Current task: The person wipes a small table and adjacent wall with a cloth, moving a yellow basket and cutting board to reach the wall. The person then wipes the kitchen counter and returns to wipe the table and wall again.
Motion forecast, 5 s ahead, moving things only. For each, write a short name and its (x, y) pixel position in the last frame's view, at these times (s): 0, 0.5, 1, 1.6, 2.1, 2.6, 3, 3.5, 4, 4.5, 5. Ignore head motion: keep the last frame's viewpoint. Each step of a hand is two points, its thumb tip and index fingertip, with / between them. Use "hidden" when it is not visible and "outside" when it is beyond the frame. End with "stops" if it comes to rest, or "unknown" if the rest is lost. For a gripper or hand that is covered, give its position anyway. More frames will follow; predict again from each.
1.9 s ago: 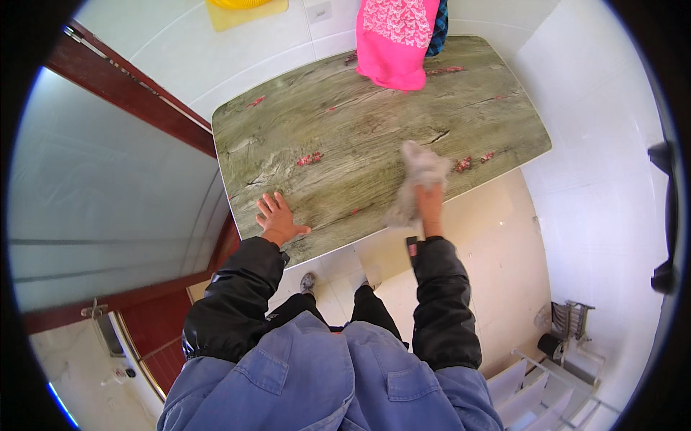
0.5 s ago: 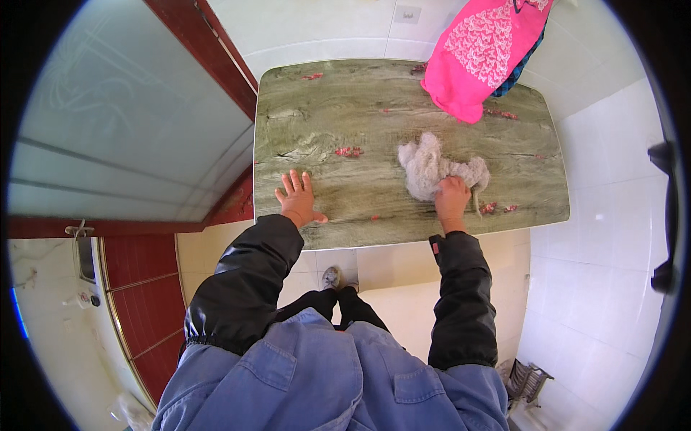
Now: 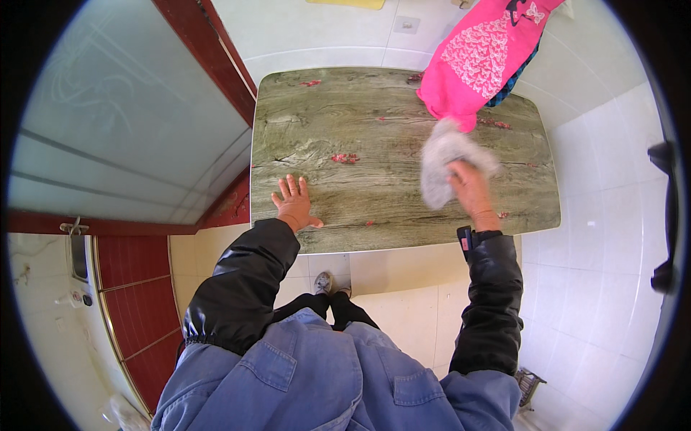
fluffy grey-white cleaning cloth: (450, 159) (374, 162) (460, 177) (460, 205) (339, 216) (336, 216) (498, 208) (456, 207) (425, 216) (457, 208) (536, 202)
left hand: (321, 226)/(300, 178) (320, 228)/(298, 179) (322, 228)/(300, 179) (323, 227)/(302, 179) (304, 188)/(306, 177) (303, 197)/(296, 176) (360, 240)/(322, 207) (355, 240)/(316, 205) (364, 239)/(322, 205) (372, 240)/(337, 204) (436, 239)/(402, 214)
right hand: (451, 179)/(449, 168) (371, 193)/(377, 168) (448, 195)/(462, 182) (444, 225)/(455, 214) (356, 230)/(357, 223) (352, 234)/(346, 221) (493, 227)/(502, 215) (467, 222)/(472, 213) (441, 230)/(441, 221) (462, 229)/(464, 219) (532, 219)/(539, 210)

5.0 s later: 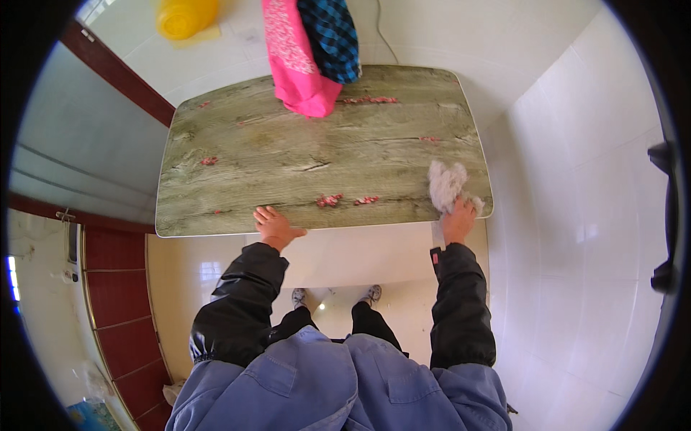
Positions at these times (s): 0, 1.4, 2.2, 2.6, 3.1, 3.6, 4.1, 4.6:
fluffy grey-white cleaning cloth: (450, 187) (448, 197) (451, 201) (453, 203) (451, 178) (444, 131) (425, 86) (358, 84)
left hand: (304, 233)/(266, 206) (325, 224)/(287, 202) (384, 215)/(342, 199) (386, 215)/(345, 199) (392, 218)/(351, 202) (398, 222)/(355, 208) (410, 212)/(359, 213) (410, 207)/(361, 217)
right hand: (447, 210)/(455, 197) (449, 215)/(451, 209) (465, 209)/(462, 199) (469, 215)/(467, 207) (465, 179)/(459, 171) (459, 133)/(453, 124) (438, 90)/(434, 83) (371, 83)/(364, 80)

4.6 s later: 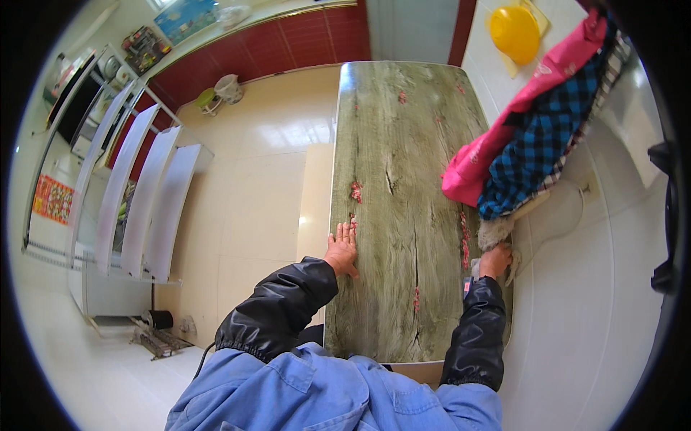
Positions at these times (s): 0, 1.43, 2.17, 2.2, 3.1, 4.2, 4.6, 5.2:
fluffy grey-white cleaning cloth: (494, 236) (470, 247) (502, 292) (503, 286) (487, 297) hidden hidden hidden
right hand: (497, 250)/(500, 244) (472, 271)/(476, 256) (487, 307)/(503, 303) (487, 300)/(503, 295) (482, 315)/(488, 306) unknown

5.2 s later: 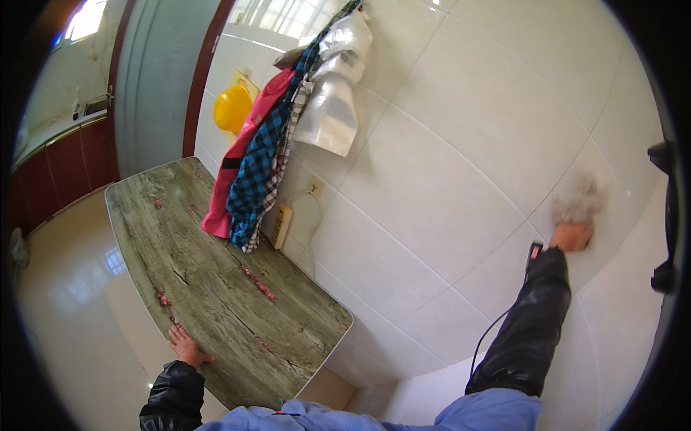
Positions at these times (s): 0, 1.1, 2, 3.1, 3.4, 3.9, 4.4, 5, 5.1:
fluffy grey-white cleaning cloth: (578, 205) (393, 159) (293, 147) (323, 189) (351, 250) (441, 140) (588, 160) (439, 239) (444, 238)
right hand: (575, 215)/(589, 216) (396, 160)/(395, 148) (309, 136)/(318, 123) (333, 186)/(332, 182) (354, 253)/(352, 247) (439, 147)/(439, 134) (589, 179)/(601, 168) (449, 242)/(447, 228) (455, 238)/(452, 223)

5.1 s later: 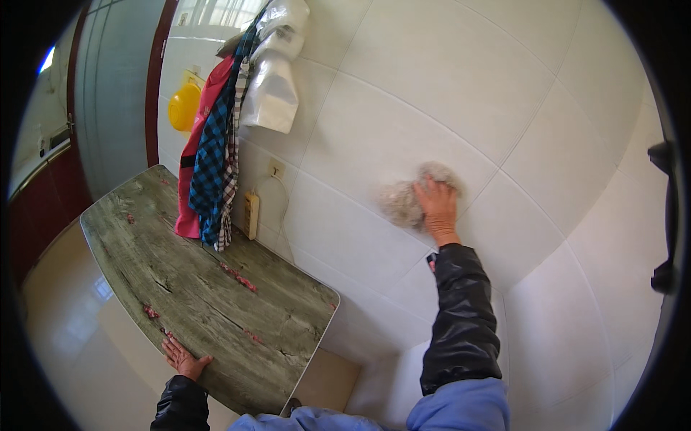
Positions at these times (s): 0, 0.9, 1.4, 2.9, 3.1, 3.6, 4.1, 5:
fluffy grey-white cleaning cloth: (416, 198) (520, 186) (563, 109) (496, 213) (541, 252) (456, 257) (435, 207) (312, 270)
left hand: (210, 362)/(168, 339) (235, 349)/(195, 325) (228, 351)/(191, 324) stops
right hand: (428, 196)/(421, 181) (517, 189)/(528, 176) (568, 124)/(574, 104) (498, 218)/(516, 205) (528, 247)/(540, 248) (459, 258)/(475, 251) (434, 207)/(453, 198) (320, 268)/(313, 261)

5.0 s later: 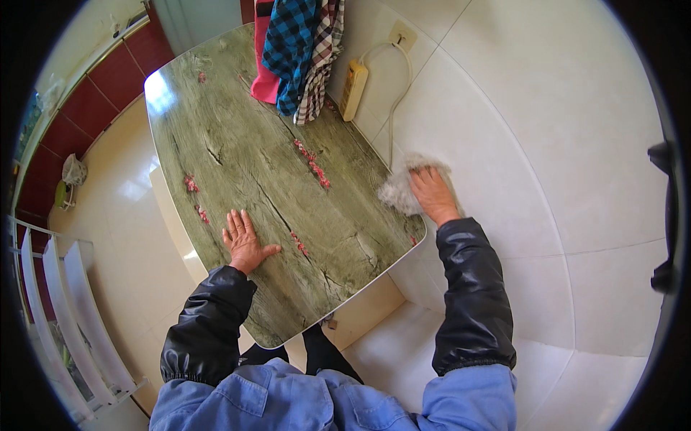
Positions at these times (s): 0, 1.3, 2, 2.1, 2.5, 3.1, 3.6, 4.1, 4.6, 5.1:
fluffy grey-white cleaning cloth: (408, 186) (483, 236) (526, 338) (528, 337) (516, 339) (537, 324) (509, 335) (436, 271) (449, 301) (448, 257)
left hand: (278, 250)/(242, 212) (268, 246)/(236, 209) (262, 239)/(233, 204) stops
right hand: (418, 189)/(414, 176) (486, 245)/(482, 230) (527, 320)/(529, 322) (522, 316)/(526, 318) (512, 313)/(517, 317) (525, 301)/(534, 300) (506, 315)/(509, 314) (424, 266)/(428, 261) (434, 295)/(439, 293) (440, 256)/(442, 248)

